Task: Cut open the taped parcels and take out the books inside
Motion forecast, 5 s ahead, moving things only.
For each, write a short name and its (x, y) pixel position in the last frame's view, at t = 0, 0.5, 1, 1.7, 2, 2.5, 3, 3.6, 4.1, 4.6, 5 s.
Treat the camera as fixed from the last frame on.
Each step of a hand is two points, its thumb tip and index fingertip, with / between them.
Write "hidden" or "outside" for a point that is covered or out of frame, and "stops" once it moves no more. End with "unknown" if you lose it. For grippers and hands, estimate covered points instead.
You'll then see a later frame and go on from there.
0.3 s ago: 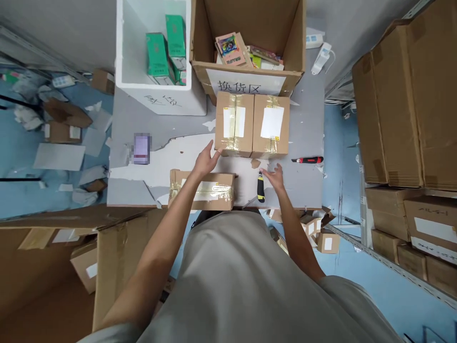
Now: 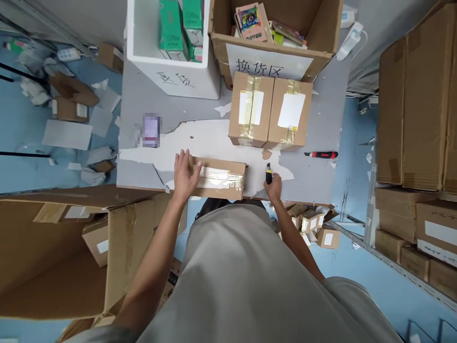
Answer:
taped cardboard parcel with white label: (216, 178) (219, 176) (225, 176) (227, 177) (224, 176) (222, 176) (219, 176) (213, 175) (208, 172) (235, 172) (232, 175)
yellow and black utility knife: (268, 174) (261, 172) (201, 178) (207, 180) (236, 181) (265, 188) (271, 187) (249, 188) (240, 187) (250, 180) (251, 181)
left hand: (203, 163)/(191, 148) (186, 179)/(190, 168) (189, 181)/(195, 168) (191, 181)/(196, 168) (189, 180)/(195, 167) (194, 179)/(196, 168) (196, 178)/(195, 167) (184, 177)/(182, 166) (177, 172)/(175, 164) (208, 174)/(209, 165) (197, 164)/(201, 156)
right hand: (266, 182)/(272, 174) (255, 174)/(258, 172) (196, 180)/(202, 174) (193, 179)/(197, 177) (224, 182)/(228, 182) (257, 188)/(253, 185) (264, 187)/(258, 185) (246, 187)/(244, 190) (228, 185)/(236, 192) (239, 180)/(247, 183) (240, 184)/(248, 176)

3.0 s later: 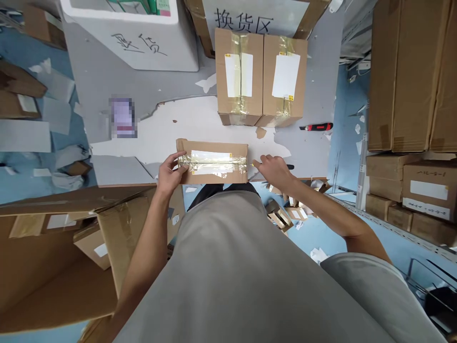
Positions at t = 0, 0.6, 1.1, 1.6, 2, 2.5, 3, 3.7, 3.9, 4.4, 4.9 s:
taped cardboard parcel with white label: (213, 162) (205, 161) (200, 159) (229, 156) (227, 158) (227, 160) (220, 160) (212, 161) stops
yellow and black utility knife: (270, 166) (247, 170) (235, 170) (243, 161) (244, 161) (232, 171) (232, 169) (253, 169) (262, 167) (252, 163) (250, 162)
left hand: (188, 165)/(185, 153) (174, 165)/(170, 154) (165, 161)/(160, 153) (201, 160)/(199, 151) (187, 148)/(190, 138) (185, 148)/(189, 140) (165, 147)/(178, 132) (240, 154)/(241, 149) (243, 157)/(243, 149) (242, 157)/(246, 147) (241, 156)/(246, 146)
right hand: (263, 166)/(257, 165) (245, 168)/(243, 172) (225, 167)/(235, 175) (237, 161)/(245, 164) (239, 164)/(246, 156) (230, 173)/(238, 163) (231, 171)/(235, 168) (250, 161)/(251, 165) (258, 163)/(256, 164) (250, 167)/(251, 160) (253, 171)/(254, 159)

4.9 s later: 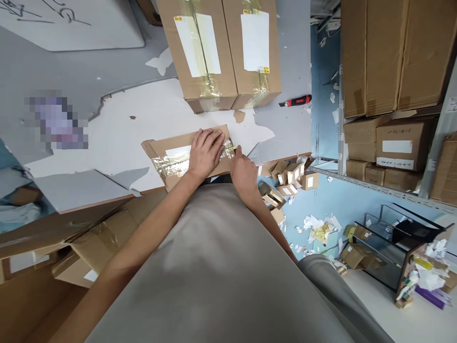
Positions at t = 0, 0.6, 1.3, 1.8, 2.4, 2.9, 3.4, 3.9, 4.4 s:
taped cardboard parcel with white label: (189, 156) (189, 155) (192, 156) (193, 156) (195, 155) (224, 146) (178, 160) (172, 160) (169, 159)
yellow and black utility knife: (235, 152) (236, 155) (238, 159) (236, 163) (254, 162) (261, 160) (227, 162) (227, 165) (215, 161)
left hand: (223, 147)/(226, 135) (222, 147)/(225, 134) (226, 150)/(229, 136) (228, 150)/(230, 139) (226, 152)/(230, 127) (192, 154)/(181, 120) (138, 171)/(123, 138) (209, 159)/(209, 135) (208, 160)/(206, 132)
right hand: (240, 160)/(239, 148) (239, 163)/(239, 152) (244, 164)/(239, 162) (243, 172)/(237, 173) (252, 158)/(249, 159) (261, 153)/(255, 149) (224, 166)/(222, 161) (226, 172)/(224, 156) (217, 172)/(219, 153)

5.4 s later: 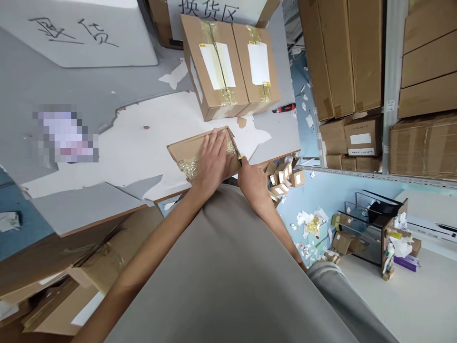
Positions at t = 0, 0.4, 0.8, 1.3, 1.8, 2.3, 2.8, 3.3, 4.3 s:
taped cardboard parcel with white label: (204, 155) (184, 164) (182, 167) (230, 151) (230, 151) (229, 151) (237, 152) (231, 154) (211, 158)
yellow and black utility knife: (240, 159) (251, 151) (224, 152) (261, 138) (242, 146) (218, 158) (227, 158) (247, 152) (256, 148)
left hand: (234, 153)/(231, 132) (213, 164)/(207, 140) (178, 177)/(171, 156) (210, 161)/(201, 153) (206, 164)/(200, 155) (207, 163)/(201, 152) (214, 161)/(210, 151) (205, 162)/(201, 153) (180, 163)/(174, 158)
right hand: (247, 170)/(244, 163) (249, 149)/(246, 152) (219, 147)/(219, 151) (262, 142)/(258, 143) (245, 149)/(236, 140) (229, 157)/(220, 155) (236, 157)/(229, 157) (258, 152)/(248, 150) (268, 148)/(256, 149)

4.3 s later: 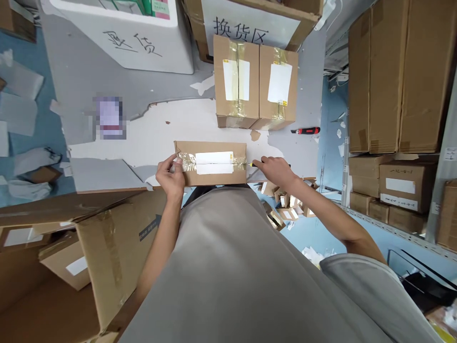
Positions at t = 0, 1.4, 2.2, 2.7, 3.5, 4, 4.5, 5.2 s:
taped cardboard parcel with white label: (211, 163) (229, 161) (224, 161) (220, 160) (222, 162) (224, 161) stops
yellow and black utility knife: (256, 165) (256, 158) (214, 175) (206, 177) (202, 181) (201, 175) stops
left hand: (178, 160)/(176, 154) (207, 165)/(207, 162) (199, 154)/(198, 148) (199, 154)/(198, 148) (197, 156)/(198, 150) (198, 154)/(197, 150) stops
right hand: (267, 168)/(256, 165) (252, 162)/(254, 157) (210, 181)/(212, 170) (201, 181)/(202, 169) (200, 188)/(204, 174) (202, 183)/(205, 169) (206, 182)/(208, 170) (205, 182)/(206, 170)

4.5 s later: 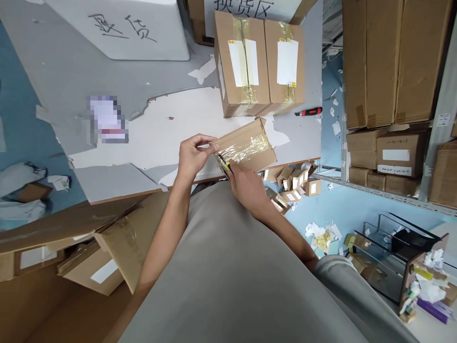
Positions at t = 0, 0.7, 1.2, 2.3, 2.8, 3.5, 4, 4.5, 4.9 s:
yellow and black utility knife: (226, 166) (226, 166) (225, 171) (270, 152) (270, 151) (269, 154) (271, 163) (270, 148) (285, 177)
left hand: (221, 145)/(216, 141) (220, 145)/(215, 141) (220, 145)/(215, 141) (223, 132)/(216, 124) (221, 132)/(216, 127) stops
right hand: (232, 173)/(229, 161) (232, 173)/(228, 161) (237, 182)/(231, 172) (272, 157)/(270, 148) (273, 159)/(272, 152) (273, 162)/(271, 153) (275, 172)/(273, 164) (274, 158)/(272, 149) (284, 181)/(286, 174)

